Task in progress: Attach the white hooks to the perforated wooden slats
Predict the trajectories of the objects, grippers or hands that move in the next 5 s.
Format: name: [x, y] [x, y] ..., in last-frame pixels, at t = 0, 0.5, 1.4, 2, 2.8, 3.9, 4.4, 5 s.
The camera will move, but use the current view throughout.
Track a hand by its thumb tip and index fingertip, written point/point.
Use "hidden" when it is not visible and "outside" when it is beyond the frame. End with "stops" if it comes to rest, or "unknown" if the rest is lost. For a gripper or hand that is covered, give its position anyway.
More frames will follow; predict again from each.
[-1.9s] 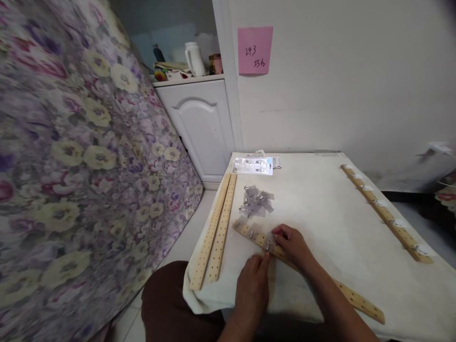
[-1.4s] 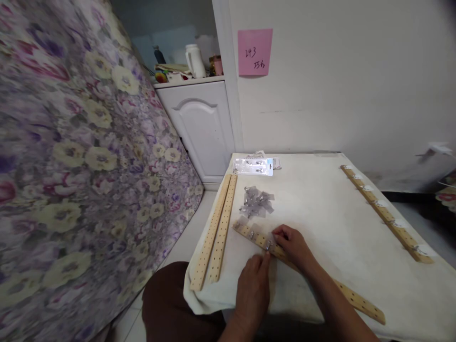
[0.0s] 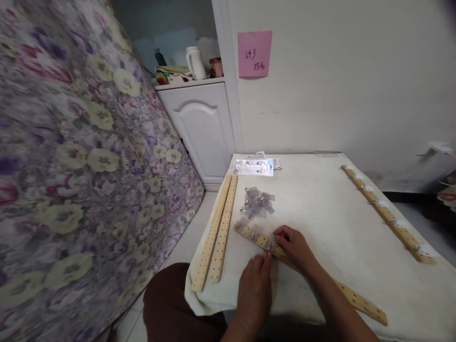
left hand: [263, 273]/[271, 254] [264, 274]/[271, 254] [264, 273]/[271, 253] [264, 273]/[271, 255] [263, 276]/[271, 254] [263, 279]/[271, 272] stops
right hand: [278, 237]/[275, 238] [271, 240]/[274, 237] [272, 243]/[274, 237] [272, 242]/[273, 236] [276, 237]/[273, 234] [291, 265]/[290, 254] [274, 205]/[272, 205] [277, 206]/[276, 209]

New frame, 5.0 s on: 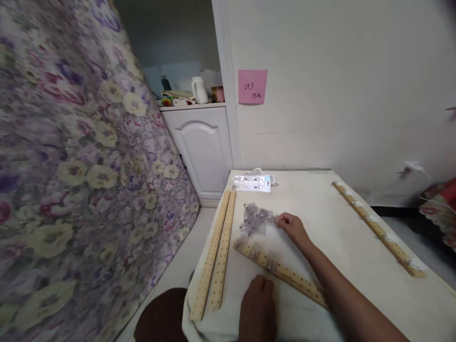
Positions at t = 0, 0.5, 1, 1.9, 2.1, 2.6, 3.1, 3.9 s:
translucent adhesive hook: [275, 219] [286, 224] [288, 290] [301, 307] [303, 300] [300, 305] [302, 296] [298, 269]
left hand: [268, 299]/[275, 294] [268, 301]/[276, 294] [275, 286]/[279, 280] [292, 296]/[289, 304] [289, 294]/[286, 301] [294, 301]/[289, 299] [301, 311]/[291, 290] [287, 305]/[291, 294]
right hand: [278, 222]/[277, 225] [288, 228]/[287, 232] [295, 276]/[298, 281] [305, 295]/[303, 294] [309, 291]/[307, 287] [306, 294]/[300, 288] [309, 288]/[302, 280] [301, 263]/[292, 260]

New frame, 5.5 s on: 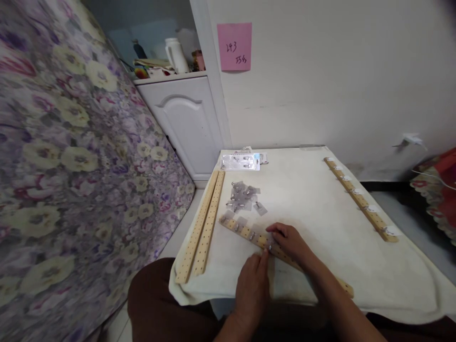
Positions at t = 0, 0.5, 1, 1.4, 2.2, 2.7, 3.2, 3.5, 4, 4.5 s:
translucent adhesive hook: [271, 243] [273, 244] [273, 243] [272, 245] [271, 248] [274, 252] [267, 261] stops
right hand: [275, 234]/[267, 232] [276, 235]/[267, 232] [277, 234]/[267, 232] [276, 234]/[268, 232] [271, 241]/[268, 233] [269, 240]/[268, 234] [291, 247]/[290, 241] [293, 265]/[293, 254] [296, 268]/[293, 257] [296, 271]/[292, 257]

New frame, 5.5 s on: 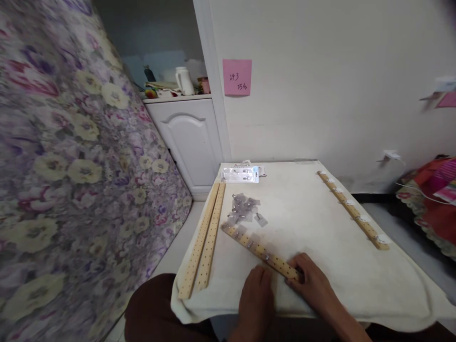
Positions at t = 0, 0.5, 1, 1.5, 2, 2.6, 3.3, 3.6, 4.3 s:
perforated wooden slat: [279, 266] [280, 269] [293, 282] [293, 283] [293, 283] [294, 283] [292, 283] [290, 281] [289, 276]
left hand: [263, 289]/[272, 278] [266, 289]/[274, 281] [230, 255]/[232, 246] [230, 244]/[233, 239] [230, 243]/[234, 243] [233, 240]/[236, 240] [232, 241]/[235, 239] [231, 248]/[230, 240] [231, 252]/[230, 250]
right hand: [294, 278]/[293, 273] [295, 282]/[294, 277] [311, 300]/[309, 293] [313, 302]/[309, 293] [313, 303]/[309, 293] [314, 302]/[308, 291] [313, 303]/[303, 283] [312, 304]/[302, 284] [262, 224]/[266, 222]

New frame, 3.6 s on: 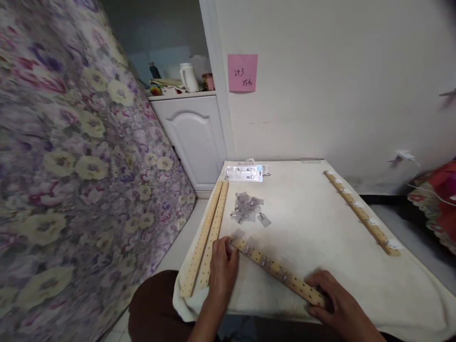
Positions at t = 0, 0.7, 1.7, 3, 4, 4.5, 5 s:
translucent adhesive hook: [264, 219] [262, 217] [315, 242] [329, 290] [314, 286] stops
left hand: [234, 247]/[233, 239] [233, 251]/[233, 250] [237, 254]/[235, 248] [304, 328]/[314, 320] [304, 306]/[309, 302] [303, 313]/[308, 296] [302, 315]/[308, 293]
right hand: [316, 308]/[306, 287] [265, 224]/[270, 221] [316, 240]/[316, 241] [323, 283]/[318, 277] [313, 278]/[309, 274] stops

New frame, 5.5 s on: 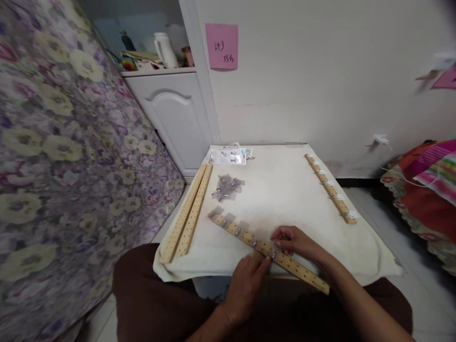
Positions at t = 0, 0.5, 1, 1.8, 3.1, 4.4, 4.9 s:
perforated wooden slat: [262, 247] [262, 247] [262, 247] [262, 247] [262, 247] [257, 257] hidden
left hand: [263, 274]/[271, 258] [264, 273]/[272, 259] [265, 273]/[272, 259] [265, 274]/[272, 260] [265, 271]/[272, 259] [257, 278]/[265, 282] [252, 284]/[255, 285]
right hand: [277, 245]/[274, 242] [277, 245]/[275, 242] [275, 247]/[273, 241] [274, 248]/[273, 243] [283, 242]/[280, 237] [300, 291]/[294, 290] unknown

